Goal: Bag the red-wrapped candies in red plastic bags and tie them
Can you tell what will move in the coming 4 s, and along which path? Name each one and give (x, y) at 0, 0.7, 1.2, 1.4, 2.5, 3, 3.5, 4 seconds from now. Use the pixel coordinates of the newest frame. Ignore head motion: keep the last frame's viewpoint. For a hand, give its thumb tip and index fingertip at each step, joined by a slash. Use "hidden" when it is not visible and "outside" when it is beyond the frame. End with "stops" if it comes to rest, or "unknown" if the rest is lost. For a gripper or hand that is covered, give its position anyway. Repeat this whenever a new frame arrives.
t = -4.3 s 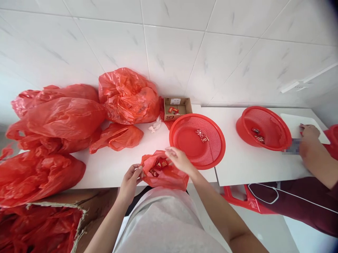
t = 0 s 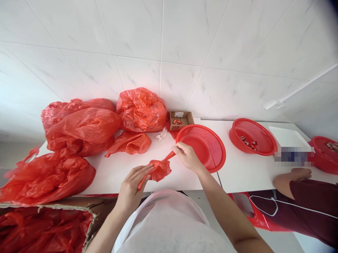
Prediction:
small red plastic bag: (160, 170) (165, 174) (153, 178) (152, 178) (157, 177) (159, 171) (161, 180) (148, 157)
left hand: (147, 178)/(154, 168) (152, 177)/(162, 186) (135, 172)/(147, 175) (143, 170)/(150, 167) (151, 163)/(155, 164) (151, 160)/(154, 168) (157, 163)/(152, 177) (151, 166)/(150, 164)
right hand: (173, 148)/(177, 155) (168, 142)/(172, 149) (158, 158)/(158, 162) (152, 162)/(150, 160) (169, 133)/(163, 131) (169, 139)/(169, 149) (148, 153)/(146, 145) (159, 161)/(158, 162)

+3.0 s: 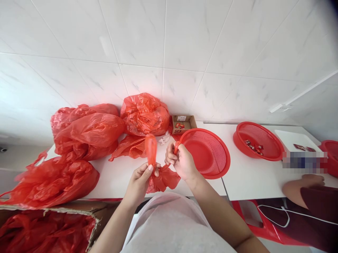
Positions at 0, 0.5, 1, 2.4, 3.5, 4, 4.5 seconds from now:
small red plastic bag: (163, 177) (164, 186) (151, 161) (158, 193) (123, 203) (54, 240) hidden
left hand: (154, 165)/(158, 174) (160, 168)/(155, 182) (154, 171)/(153, 169) (153, 180)/(155, 178) (96, 206)/(99, 208) (41, 240)/(36, 248) (94, 175)/(96, 173)
right hand: (172, 144)/(172, 154) (152, 158)/(150, 150) (162, 167)/(161, 167) (158, 183)/(158, 180) (157, 191)/(156, 192) (163, 187)/(164, 190) (169, 187)/(169, 190)

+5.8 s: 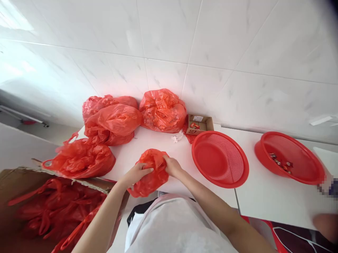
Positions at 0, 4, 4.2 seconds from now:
loose orange-red plastic bag: (149, 172) (130, 152) (130, 152)
small red plastic bag: hidden (200, 190) (208, 188)
red plastic mesh basket: (220, 159) (236, 155) (244, 153)
red plastic mesh basket: (289, 158) (298, 152) (317, 146)
right hand: (161, 167)/(159, 158) (289, 162)/(295, 165) (309, 165)/(315, 167)

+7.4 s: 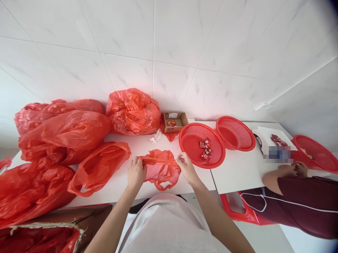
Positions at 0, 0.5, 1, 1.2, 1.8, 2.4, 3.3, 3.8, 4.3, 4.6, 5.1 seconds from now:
small red plastic bag: (161, 169) (164, 176) (172, 174) (174, 175) (178, 168) (175, 170) (163, 168) (167, 166) (175, 162) (173, 160) (172, 162)
handful of red-wrapped candies: hidden hidden hidden hidden (204, 150) (195, 155) (172, 165) stops
left hand: (143, 165)/(145, 163) (149, 175)/(155, 163) (163, 169)/(156, 166) (160, 175)/(158, 169) (164, 159)/(163, 161) (160, 168)/(160, 168) (152, 168)/(145, 153) (148, 163)/(150, 161) (161, 156)/(160, 163) (155, 153)/(157, 163) (155, 154)/(157, 163)
right hand: (177, 159)/(178, 159) (167, 180)/(164, 178) (201, 152)/(201, 147) (202, 157)/(202, 148) (199, 154)/(203, 149) (193, 148)/(191, 153) (167, 161)/(167, 159) (181, 149)/(178, 149) unknown

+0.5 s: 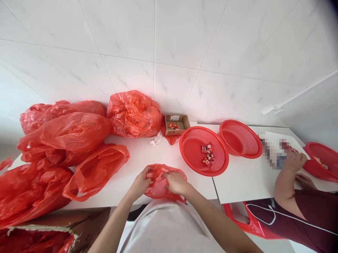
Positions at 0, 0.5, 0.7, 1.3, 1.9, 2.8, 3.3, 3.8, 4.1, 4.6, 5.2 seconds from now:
small red plastic bag: (163, 183) (171, 181) (173, 181) (178, 175) (175, 176) (162, 173) (166, 172) (173, 169) (172, 167) (170, 169) (163, 175)
handful of red-wrapped candies: hidden hidden hidden (207, 155) (196, 162) (172, 171) (170, 170) (170, 170) (170, 170) (170, 170) hidden
handful of red-wrapped candies: hidden hidden hidden hidden hidden hidden hidden hidden (200, 153) (202, 154) (170, 169)
left hand: (147, 181)/(154, 168) (161, 175)/(155, 172) (158, 181)/(157, 174) (163, 165)/(162, 167) (158, 174)/(159, 174) (150, 173)/(144, 158) (146, 168)/(148, 166) (159, 163)/(158, 169) (153, 159)/(155, 170) (153, 160)/(155, 170) (149, 168)/(147, 163)
right hand: (165, 187)/(163, 185) (202, 158)/(203, 152) (204, 162)/(204, 153) (201, 159)/(205, 154) (194, 154)/(192, 159) (167, 166)/(166, 164) (182, 155)/(179, 154) unknown

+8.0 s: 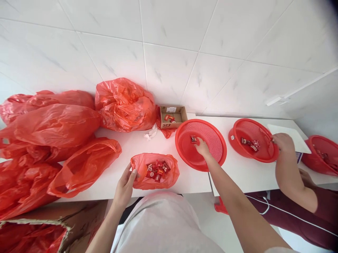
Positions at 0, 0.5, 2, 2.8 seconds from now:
small red plastic bag: (155, 171) (155, 169) (144, 181) (131, 182)
left hand: (136, 169)/(135, 163) (137, 166)/(136, 160) (119, 186)/(123, 185) (95, 190)/(101, 190)

